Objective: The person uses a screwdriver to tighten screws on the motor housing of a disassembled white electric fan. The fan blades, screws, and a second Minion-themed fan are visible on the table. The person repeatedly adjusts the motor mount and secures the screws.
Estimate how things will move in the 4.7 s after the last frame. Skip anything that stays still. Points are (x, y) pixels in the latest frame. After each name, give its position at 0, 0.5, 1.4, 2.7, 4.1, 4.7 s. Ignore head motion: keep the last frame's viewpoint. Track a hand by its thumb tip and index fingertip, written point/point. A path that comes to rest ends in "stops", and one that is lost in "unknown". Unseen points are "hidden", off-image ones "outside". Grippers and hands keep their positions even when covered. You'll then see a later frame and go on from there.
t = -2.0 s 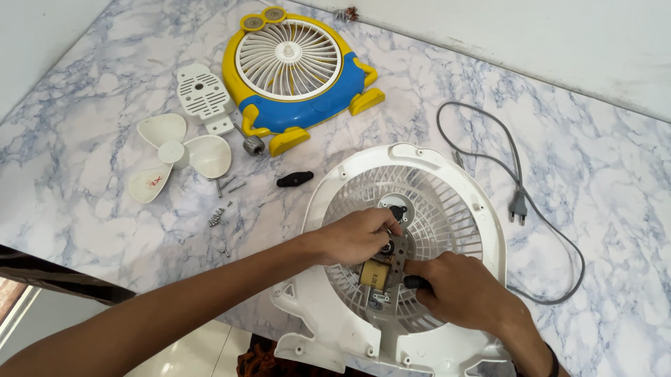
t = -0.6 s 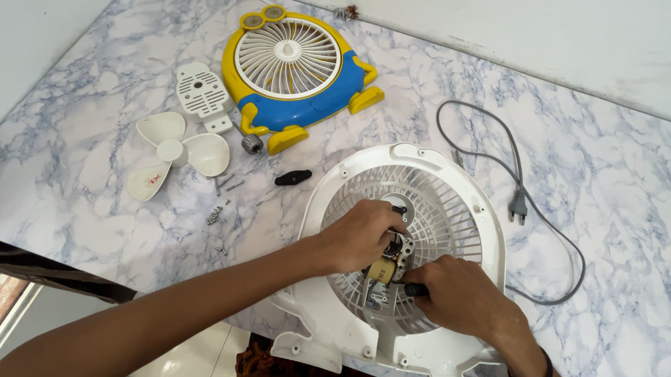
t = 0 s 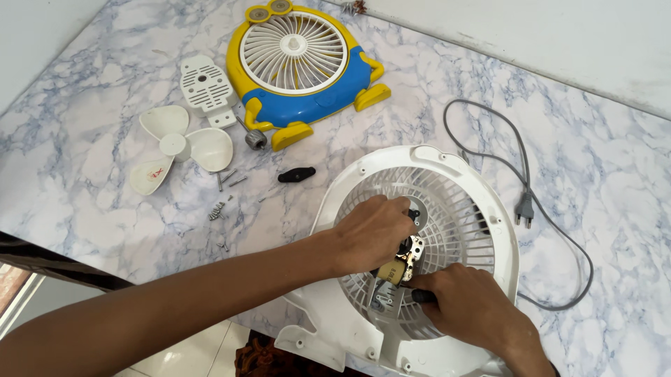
black-handled screwdriver: (421, 296) (424, 298) (456, 297) (471, 242) (429, 247) (441, 234)
left hand: (390, 237)/(397, 234) (398, 236)/(402, 232) (394, 240)/(399, 238) (376, 261)/(408, 212) (356, 270)/(393, 233) (360, 269)/(386, 237)
right hand: (431, 304)/(404, 290) (435, 308)/(410, 293) (435, 299)/(425, 281) (456, 238)/(461, 234) (423, 257)/(424, 237) (427, 244)/(433, 223)

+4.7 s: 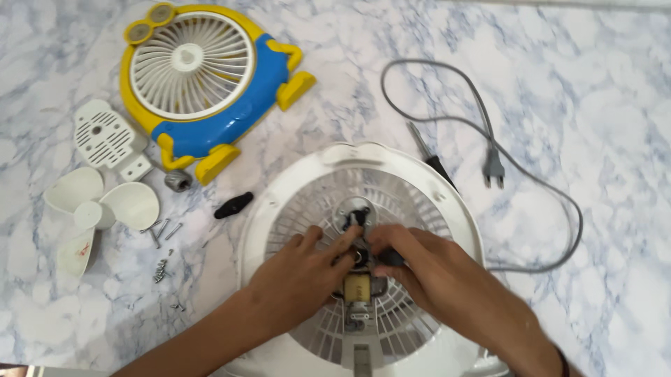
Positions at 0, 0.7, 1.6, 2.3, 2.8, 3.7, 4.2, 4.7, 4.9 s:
white fan housing with grille: (360, 267) (360, 267) (360, 267) (351, 279) (353, 287) (343, 273) (349, 285) (356, 273) (352, 277)
black-handled screwdriver: (388, 257) (369, 236) (458, 190) (505, 241) (516, 261) (502, 222) (536, 254) (454, 202) (457, 223)
metal fan motor with yellow coil: (359, 274) (350, 277) (356, 274) (343, 287) (348, 291) (346, 281) (354, 287) (360, 266) (357, 268)
left hand: (327, 301)/(345, 259) (326, 302)/(346, 256) (343, 279)/(346, 240) (253, 236)/(255, 231) (270, 250)/(259, 239) (280, 242)/(272, 218) (272, 261)/(262, 245) (308, 204)/(297, 175) (325, 221)/(320, 190)
right hand: (376, 273)/(377, 246) (355, 255)/(371, 234) (442, 175)/(454, 173) (516, 223)/(513, 225) (528, 245)/(527, 245) (507, 211)/(510, 217) (542, 259)/(549, 252) (451, 197)/(453, 186) (445, 222)/(452, 211)

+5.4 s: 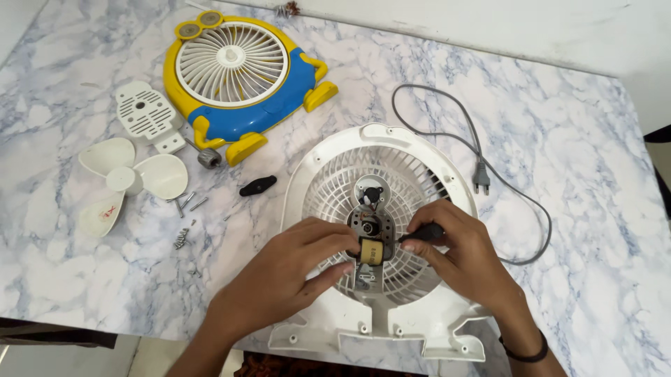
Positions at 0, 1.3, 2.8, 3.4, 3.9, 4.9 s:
white fan housing with grille: (377, 239) (363, 256) stops
black-handled screwdriver: (423, 234) (402, 239) (362, 235) (368, 231) (361, 236) (360, 230)
left hand: (350, 271)/(355, 245) (317, 300)/(316, 295) (305, 288)/(303, 283) stops
right hand: (405, 246)/(413, 230) (382, 241)/(416, 246) (351, 253)/(350, 236) (349, 239)/(373, 232) (349, 251)/(369, 242) (333, 239)/(370, 237)

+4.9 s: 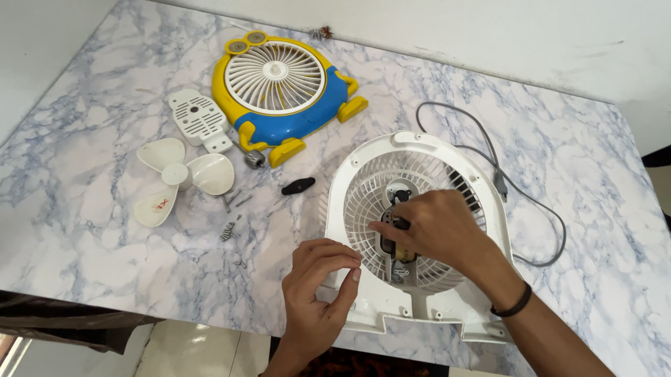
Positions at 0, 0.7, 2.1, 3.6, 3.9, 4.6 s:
black-handled screwdriver: (398, 222) (397, 223) (397, 227) (435, 223) (433, 229) (476, 216)
left hand: (355, 270)/(354, 264) (337, 268)/(337, 260) (332, 267)/(334, 259) (332, 264)/(334, 257) (336, 266)/(337, 259) (336, 261)/(336, 253)
right hand: (374, 229)/(407, 229) (384, 223)/(405, 228) (382, 227)/(401, 230) (420, 224)/(438, 226) (422, 226)/(439, 231) (458, 211)/(474, 217)

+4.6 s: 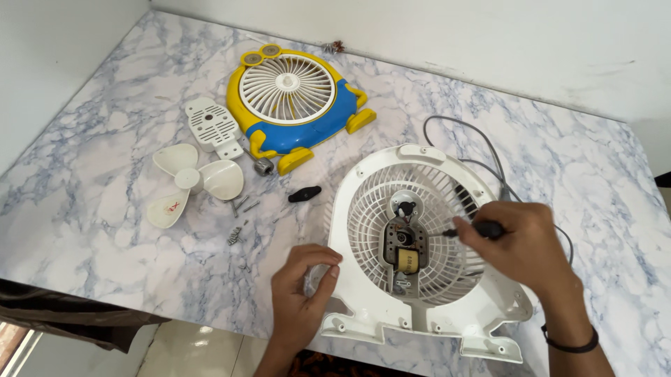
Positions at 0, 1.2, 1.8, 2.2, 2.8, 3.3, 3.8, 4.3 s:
white fan housing with grille: (417, 249) (405, 249) stops
black-handled screwdriver: (478, 230) (507, 204) (507, 208) (510, 212) (507, 212) (505, 215) stops
metal fan motor with yellow coil: (406, 247) (395, 252) (393, 256) (397, 262) (393, 262) (391, 262) (392, 258) (394, 266)
left hand: (338, 269)/(338, 261) (401, 213)/(402, 203) (404, 216)/(398, 205) (397, 214)/(401, 212) (403, 208)/(405, 204) (398, 211)/(398, 209) (401, 207)/(404, 198) (408, 196)/(411, 195)
right hand: (461, 224)/(476, 231) (507, 199)/(501, 203) (497, 200)/(493, 203) (498, 200)/(494, 204) (494, 201)/(492, 205) (492, 202)/(491, 204) (490, 203)/(491, 206) (489, 210)/(490, 209)

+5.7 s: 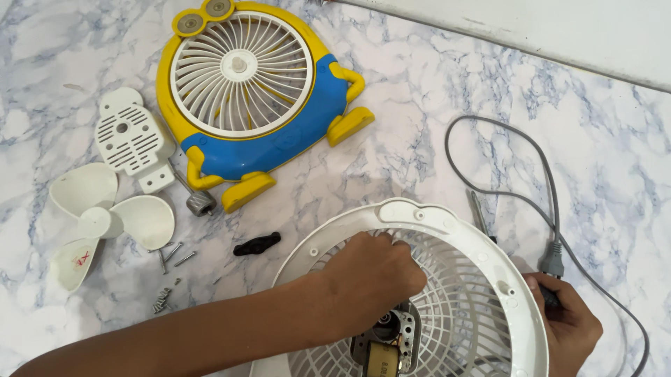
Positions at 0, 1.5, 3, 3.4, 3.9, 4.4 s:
black-handled screwdriver: (546, 295) (544, 301) (600, 276) (555, 259) (560, 230) (572, 233)
left hand: (374, 296)/(387, 286) (377, 288)/(374, 285) (383, 275)/(385, 276) (383, 254)/(386, 256) (383, 272)/(387, 271) (382, 263)/(389, 262)
right hand: (527, 278)/(530, 277) (526, 287)/(524, 284) (617, 293)/(602, 273) (532, 265)/(531, 258) (540, 243)/(525, 224) (552, 240)/(538, 223)

